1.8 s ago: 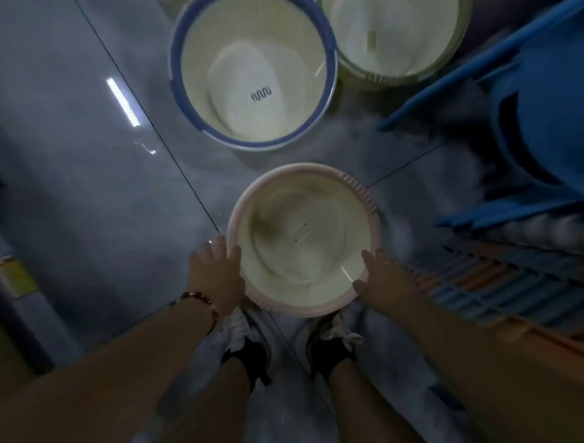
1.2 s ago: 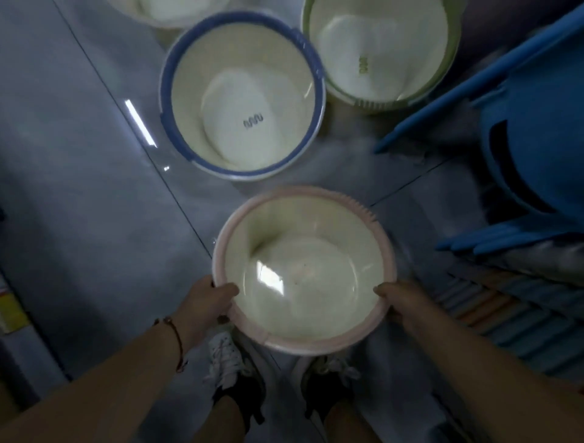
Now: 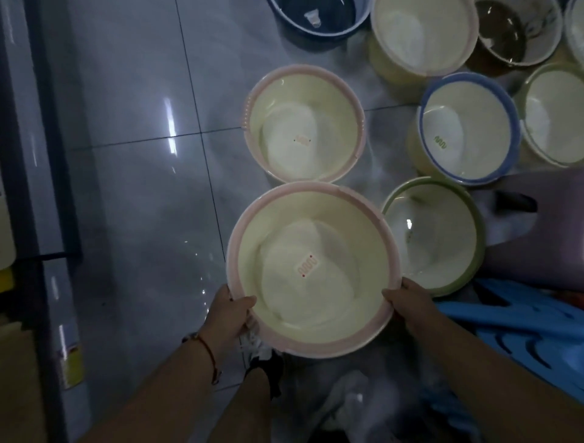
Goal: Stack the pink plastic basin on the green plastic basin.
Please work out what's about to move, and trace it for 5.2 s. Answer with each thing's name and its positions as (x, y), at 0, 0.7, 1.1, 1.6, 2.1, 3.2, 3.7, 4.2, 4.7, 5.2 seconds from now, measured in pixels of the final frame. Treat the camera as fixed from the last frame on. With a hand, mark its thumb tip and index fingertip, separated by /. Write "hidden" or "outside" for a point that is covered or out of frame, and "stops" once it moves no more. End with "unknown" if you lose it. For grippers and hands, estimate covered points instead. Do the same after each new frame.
pink-rimmed plastic basin: (313, 268) (309, 265) (292, 256) (282, 258) (251, 262) (251, 262) (251, 262) hidden hidden hidden
green-rimmed plastic basin: (431, 237) (431, 237) (431, 237) (431, 237) (431, 237) (428, 242) (388, 221) (291, 232) (308, 245) (309, 258)
left hand: (253, 300)/(248, 294) (266, 283)/(261, 283) (261, 285)/(249, 290) (271, 285)/(259, 273) (392, 238)/(395, 216) (388, 225)/(397, 203) (330, 224)/(320, 201) (241, 291)/(228, 292) (304, 314)/(295, 320) (330, 312)/(323, 321)
right hand: (382, 292)/(387, 279) (366, 287)/(373, 280) (357, 281)/(364, 273) (373, 264)/(371, 261) (443, 260)/(445, 240) (464, 274)/(464, 279) (463, 233)/(464, 230) (362, 198)/(357, 190) (345, 180)/(337, 178) (320, 192)/(303, 189)

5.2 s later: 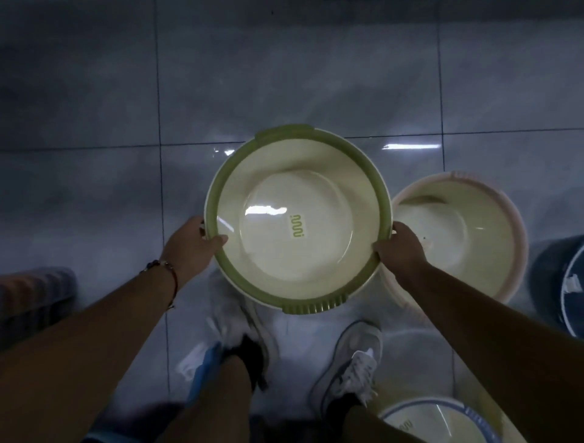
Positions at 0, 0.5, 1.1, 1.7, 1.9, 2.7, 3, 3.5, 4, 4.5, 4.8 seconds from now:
green-rimmed plastic basin: (298, 219) (298, 219) (320, 288) (320, 288) (320, 288) (320, 288) (320, 288) (320, 288) hidden hidden hidden
pink-rimmed plastic basin: (454, 245) (454, 245) (454, 245) (457, 261) (455, 259) (490, 214) (408, 198) (311, 232) (372, 248) (473, 303) (490, 327)
left hand: (227, 235)/(217, 226) (238, 235)/(228, 218) (301, 261)/(304, 213) (415, 330)/(432, 274) (398, 322)/(413, 270) (355, 293)/(361, 244) (319, 247)/(308, 248) (250, 246)/(236, 250) (314, 268)/(294, 267) (410, 298)/(394, 294) (460, 344)/(465, 302)
right hand: (377, 246)/(381, 228) (360, 238)/(371, 229) (417, 291)/(439, 245) (436, 326)/(416, 318) (433, 319)/(421, 324) (487, 287)/(490, 297) (479, 286)/(484, 285) (377, 273)/(381, 270) (430, 292)/(428, 292) (509, 352)/(534, 369) (536, 367)/(575, 356)

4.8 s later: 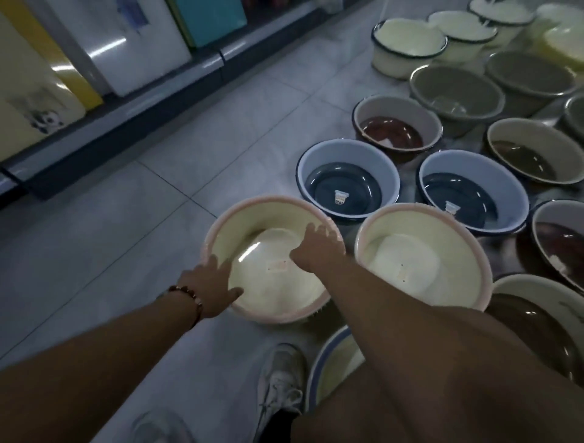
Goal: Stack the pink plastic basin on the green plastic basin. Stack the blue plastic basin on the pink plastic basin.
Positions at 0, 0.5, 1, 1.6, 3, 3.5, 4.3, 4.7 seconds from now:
pink-rimmed plastic basin: (422, 260) (422, 260) (422, 260) (419, 257) (273, 226) (270, 250) (270, 256) (270, 256)
left hand: (243, 286)/(228, 260) (289, 266)/(283, 219) (309, 272)/(307, 238) (304, 271)/(301, 245) (232, 242)/(223, 252) (229, 299)/(217, 269) (245, 329)/(243, 293) (262, 310)/(263, 279)
right hand: (298, 248)/(313, 221) (352, 261)/(358, 236) (364, 289)/(378, 283) (377, 288)/(379, 282) (306, 267)/(300, 264) (306, 296)/(303, 297) (351, 276)/(353, 279) (356, 327)/(354, 316)

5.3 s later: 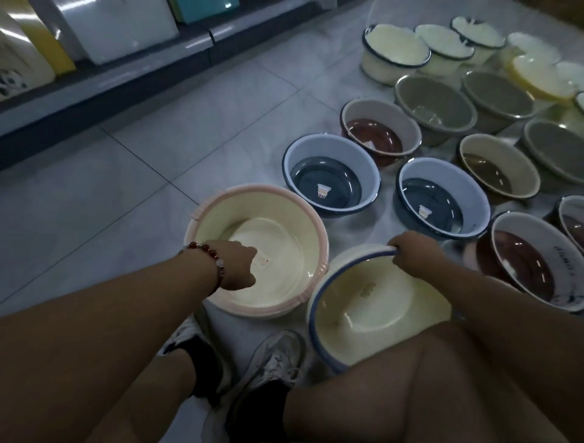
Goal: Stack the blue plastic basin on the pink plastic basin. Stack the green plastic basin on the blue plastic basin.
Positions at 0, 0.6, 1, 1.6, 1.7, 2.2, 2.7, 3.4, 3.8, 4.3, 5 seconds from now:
blue-rimmed plastic basin: (383, 306) (354, 192) (272, 233) (299, 263) (313, 269) (382, 286) (389, 277) (396, 274) stops
left hand: (256, 274)/(254, 248) (255, 192)/(242, 200) (183, 236)/(182, 219) (225, 278)/(225, 249) (240, 282)/(237, 262) (315, 296)/(308, 259) (330, 293)/(317, 253) (483, 363)/(478, 323) (488, 375)/(474, 344) (495, 366)/(482, 340) (510, 357)/(494, 331)
right hand: (398, 259)/(390, 255) (431, 178)/(433, 183) (332, 240)/(334, 234) (353, 278)/(355, 262) (368, 284)/(370, 269) (435, 306)/(436, 294) (445, 303)/(449, 286) (490, 399)/(521, 398) (461, 430)/(459, 433) outside outside

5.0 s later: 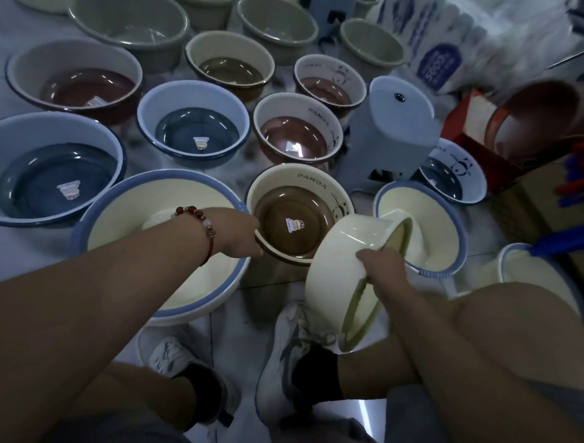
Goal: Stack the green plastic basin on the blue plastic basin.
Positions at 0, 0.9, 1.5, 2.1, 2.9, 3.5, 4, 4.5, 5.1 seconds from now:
green-rimmed plastic basin: (360, 279) (298, 166) (195, 187) (173, 235) (233, 253) (233, 248) stops
blue-rimmed plastic basin: (422, 228) (422, 228) (422, 228) (422, 228) (422, 228) (422, 228) (422, 228) (422, 228) (474, 215)
left hand: (263, 245)/(255, 228) (213, 127)/(215, 156) (135, 230)/(127, 221) (110, 268)/(104, 282) (185, 302)/(136, 257) (251, 256)/(243, 217) (361, 243)/(355, 218) (375, 244)/(365, 234) (369, 245)/(358, 233)
right hand: (358, 253)/(362, 253) (345, 223)/(326, 218) (281, 190)/(280, 190) (242, 248)/(245, 241) (293, 267)/(305, 226) (302, 252)/(304, 223) (403, 265)/(411, 249) (416, 259)/(409, 275) (449, 246)/(444, 251)

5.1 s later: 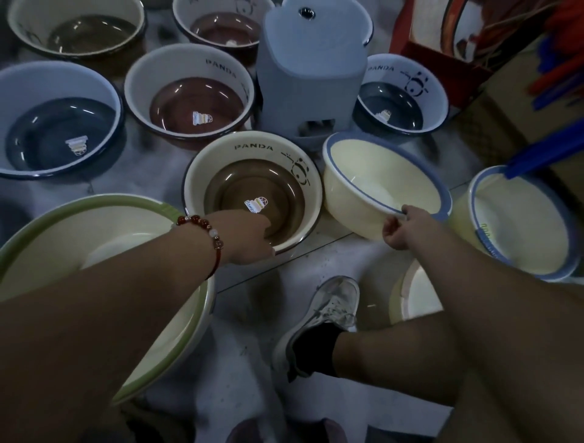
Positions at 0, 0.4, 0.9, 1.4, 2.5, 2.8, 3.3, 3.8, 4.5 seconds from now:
blue-rimmed plastic basin: (385, 185) (412, 192) (226, 155) (62, 194) (92, 304) (107, 297) (127, 278) (137, 252) (137, 252)
left hand: (273, 247)/(264, 230) (260, 245)/(256, 213) (164, 211)/(170, 202) outside outside (17, 390)/outside (27, 379)/(4, 325) (181, 261)/(171, 209) (364, 280)/(366, 247)
right hand: (396, 205)/(391, 214) (448, 190)/(445, 201) (380, 149)/(400, 161) (219, 166)/(233, 165) (194, 276)/(201, 237) (190, 286)/(190, 227) (207, 274)/(203, 216) (272, 241)/(286, 204) (397, 319)/(417, 308)

